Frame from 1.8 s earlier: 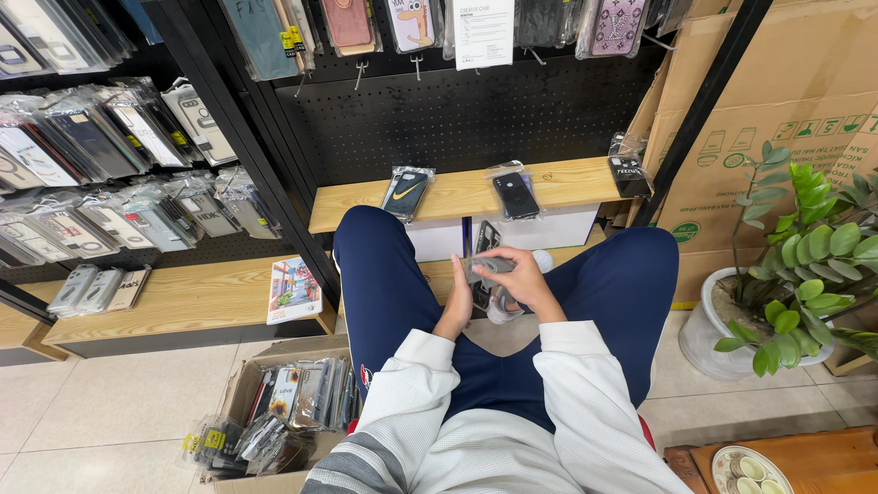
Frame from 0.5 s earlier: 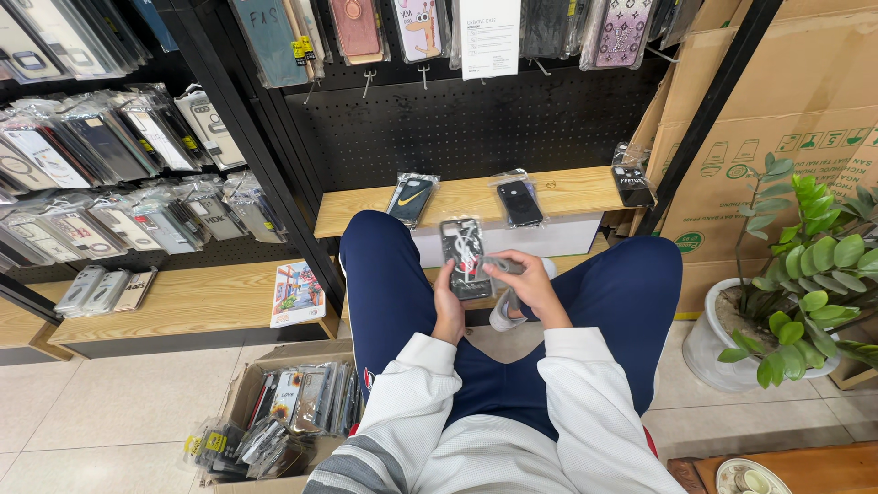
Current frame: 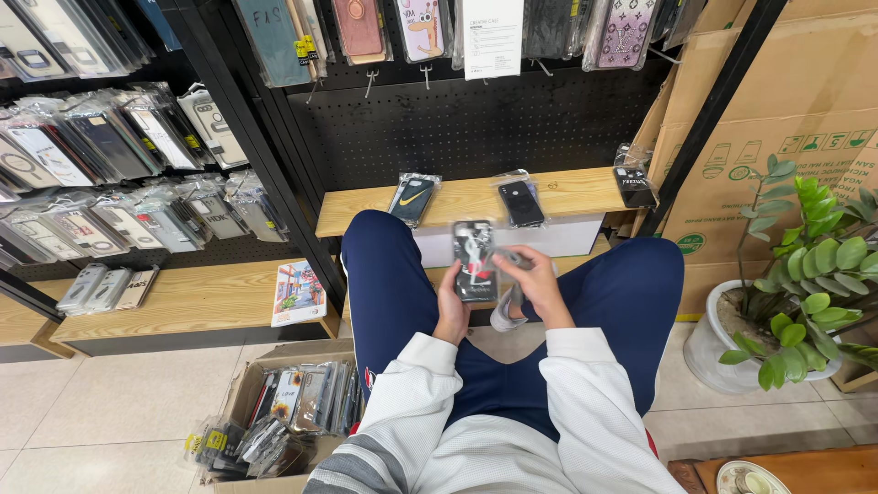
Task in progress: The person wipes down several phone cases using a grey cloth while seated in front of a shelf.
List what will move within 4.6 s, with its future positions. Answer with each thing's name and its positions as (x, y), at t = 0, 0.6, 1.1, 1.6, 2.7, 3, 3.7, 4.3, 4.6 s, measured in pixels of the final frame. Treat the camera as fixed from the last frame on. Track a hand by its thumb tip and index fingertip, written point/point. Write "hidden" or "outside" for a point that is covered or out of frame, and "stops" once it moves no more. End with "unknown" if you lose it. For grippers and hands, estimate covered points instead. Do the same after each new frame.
black YSL phone case with red lips: (475, 261) (469, 259) (476, 262) (472, 262) (482, 270) (490, 270) (471, 263) (465, 255) (493, 263)
grey cloth: (510, 261) (505, 262) (511, 260) (501, 270) (487, 283) (497, 270) (494, 280) (503, 267) (528, 252)
left hand: (461, 259)/(470, 259) (453, 257)/(465, 260) (461, 259)/(472, 262) (451, 255)/(475, 261) (449, 256)/(479, 267) (457, 253)/(492, 262) (455, 255)/(472, 263) (455, 255)/(464, 260) (488, 261)/(495, 264)
right hand: (490, 256)/(496, 248) (481, 264)/(488, 255) (490, 256)/(496, 248) (481, 273)/(484, 261) (470, 293)/(470, 279) (479, 272)/(482, 260) (472, 287)/(474, 272) (480, 267)/(485, 255) (513, 242)/(518, 234)

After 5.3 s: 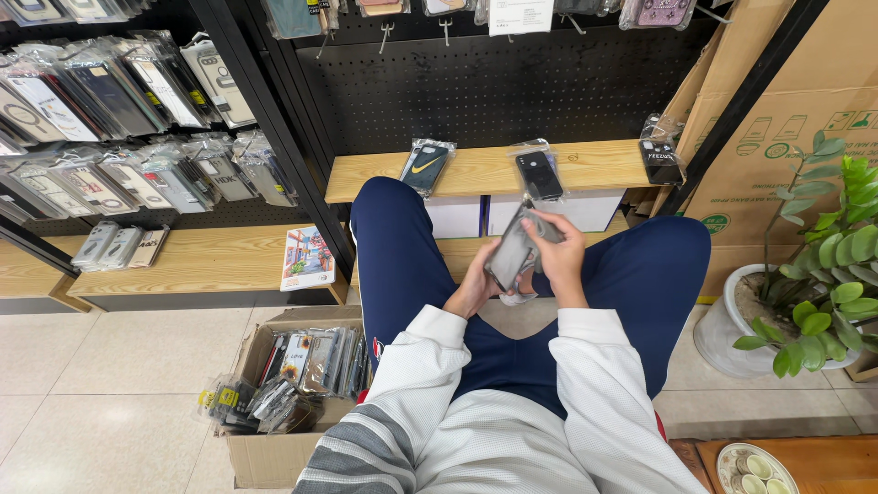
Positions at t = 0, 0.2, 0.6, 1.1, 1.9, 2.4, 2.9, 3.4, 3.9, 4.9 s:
black YSL phone case with red lips: (514, 248) (513, 248) (521, 260) (516, 255) (509, 249) (518, 257) (507, 250) (462, 232) (481, 213) (548, 167)
grey cloth: (543, 228) (531, 234) (550, 227) (550, 227) (548, 228) (545, 229) (520, 241) (508, 281) (508, 250) (524, 236)
left hand: (500, 231)/(522, 248) (502, 244)/(520, 255) (515, 250)/(532, 269) (509, 246)/(520, 256) (498, 240)/(512, 246) (505, 245)/(517, 255) (494, 237)/(506, 247) (464, 230)/(455, 230) (469, 234)/(456, 229) (492, 233)/(493, 234)
right hand: (517, 222)/(529, 212) (508, 231)/(517, 218) (530, 219)/(540, 210) (532, 219)/(543, 211) (524, 223)/(535, 214) (523, 223)/(532, 214) (500, 238)/(505, 226) (484, 258)/(484, 250) (496, 230)/(504, 231) (523, 217)/(538, 214)

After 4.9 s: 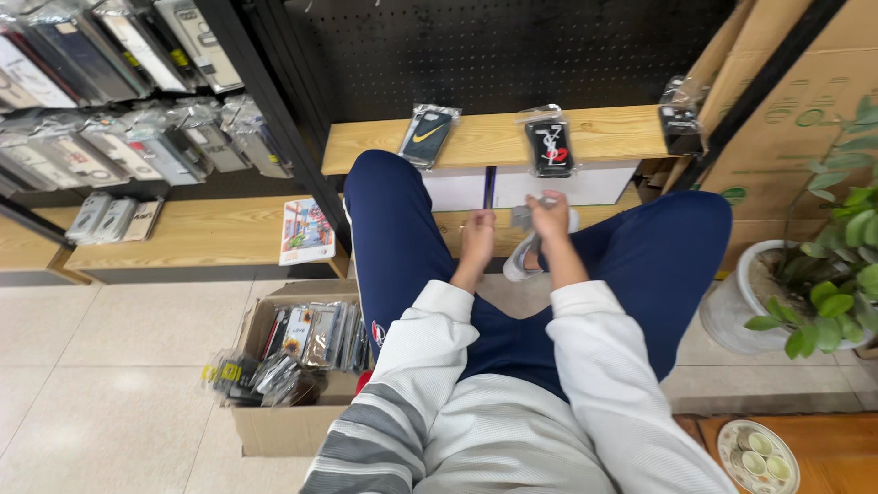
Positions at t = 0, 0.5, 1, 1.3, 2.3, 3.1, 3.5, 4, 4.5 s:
dark green phone case with yellow swoosh: (428, 134) (434, 128) (436, 129) (437, 127) (441, 145) (502, 190) (524, 202) (507, 202) (485, 202)
grey cloth: (527, 215) (521, 238) (526, 239) (526, 239) (526, 243) (551, 198) (551, 207) (533, 209) (503, 230)
left hand: (493, 215)/(494, 215) (452, 141)/(429, 144) (444, 145)/(436, 152) (443, 141)/(440, 154) (436, 157)/(433, 167) (499, 205)/(496, 201) (522, 219)/(506, 198) (495, 199)/(501, 213) (466, 194)/(480, 209)
right hand: (526, 196)/(542, 192) (518, 219)/(523, 213) (521, 222)/(522, 217) (524, 223)/(525, 217) (523, 227)/(524, 222) (548, 198)/(563, 182) (538, 203)/(545, 188) (518, 212)/(524, 197) (492, 240)/(492, 221)

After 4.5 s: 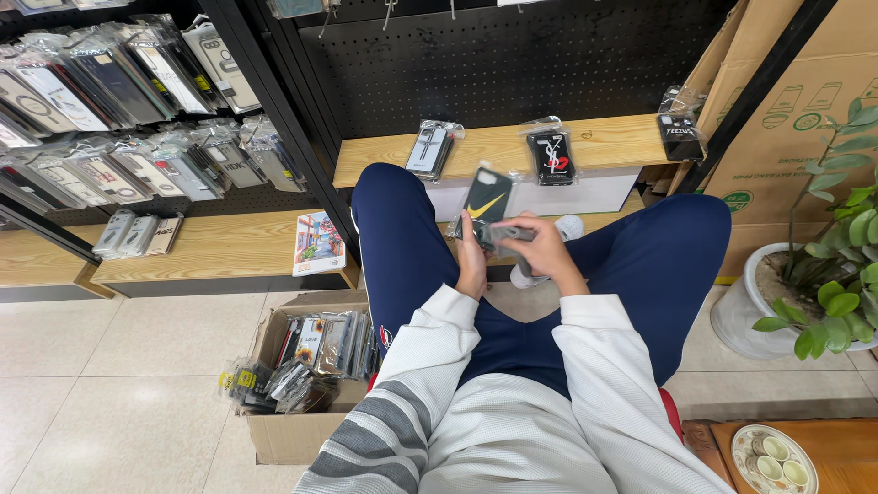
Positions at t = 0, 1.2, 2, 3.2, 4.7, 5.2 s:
dark green phone case with yellow swoosh: (484, 206) (516, 218) (529, 232) (512, 219) (516, 221) (527, 231)
grey cloth: (505, 235) (540, 210) (551, 213) (519, 225) (562, 213) (563, 212)
left hand: (466, 200)/(482, 215) (509, 215)/(518, 230) (521, 218)/(530, 224) (492, 218)/(516, 229) (484, 217)/(514, 233) (499, 220)/(519, 229)
right hand: (494, 245)/(493, 226) (527, 213)/(534, 195) (538, 208)/(549, 196) (507, 231)/(511, 212) (552, 204)/(564, 193) (553, 207)/(561, 193)

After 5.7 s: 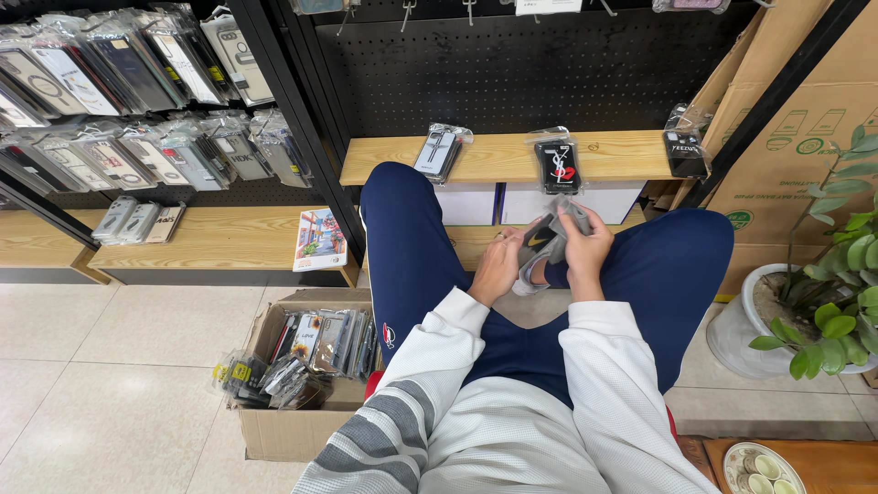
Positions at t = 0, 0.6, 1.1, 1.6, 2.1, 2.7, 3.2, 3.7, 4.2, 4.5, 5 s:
dark green phone case with yellow swoosh: (538, 236) (529, 233) (530, 235) (503, 221) (501, 221) (527, 226) (520, 228) (504, 222) (509, 221) (505, 220) (527, 234)
grey cloth: (569, 215) (547, 219) (566, 219) (546, 219) (541, 219) (570, 216) (522, 232) (511, 252) (552, 216) (542, 218) (566, 216)
left hand: (521, 232)/(530, 257) (510, 230)/(529, 235) (507, 229)/(525, 238) (469, 219)/(490, 230) (469, 225)/(493, 234) (497, 220)/(518, 233) (502, 220)/(521, 234) (483, 197)/(500, 204) (485, 203)/(491, 226) (480, 214)/(497, 226) (507, 221)/(502, 240)
right hand: (558, 212)/(568, 202) (533, 218)/(541, 203) (558, 216)/(568, 204) (531, 219)/(540, 204) (526, 221)/(536, 207) (562, 210)/(571, 204) (511, 236)/(513, 220) (500, 262)/(494, 246) (544, 219)/(552, 205) (531, 219)/(540, 208) (557, 209)/(568, 202)

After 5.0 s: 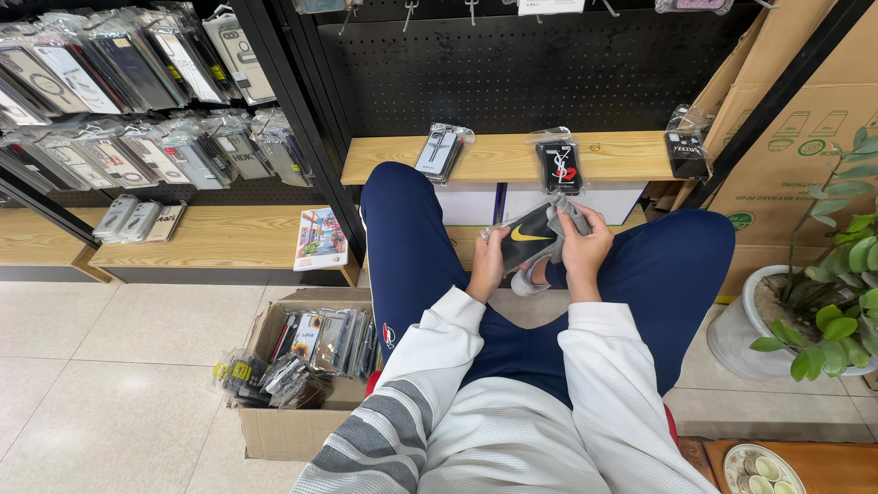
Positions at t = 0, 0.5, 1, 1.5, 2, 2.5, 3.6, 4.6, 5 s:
dark green phone case with yellow swoosh: (530, 235) (524, 239) (519, 247) (520, 247) (520, 248) (531, 234) (521, 238) (501, 218) (501, 217)
grey cloth: (568, 217) (535, 224) (527, 228) (528, 226) (530, 226) (558, 217) (538, 223) (525, 229) (523, 235)
left hand: (509, 222)/(504, 240) (513, 231)/(521, 238) (512, 235)/(521, 239) (510, 235)/(522, 243) (514, 234)/(522, 237) (518, 234)/(527, 236) (508, 222)/(514, 241) (480, 210)/(488, 228) (485, 217)/(486, 227)
right hand: (559, 210)/(570, 203) (523, 225)/(530, 214) (518, 230)/(519, 219) (517, 228)/(522, 217) (519, 226)/(525, 217) (549, 216)/(558, 206) (527, 221)/(535, 212) (515, 232)/(518, 216) (507, 246)/(509, 225)

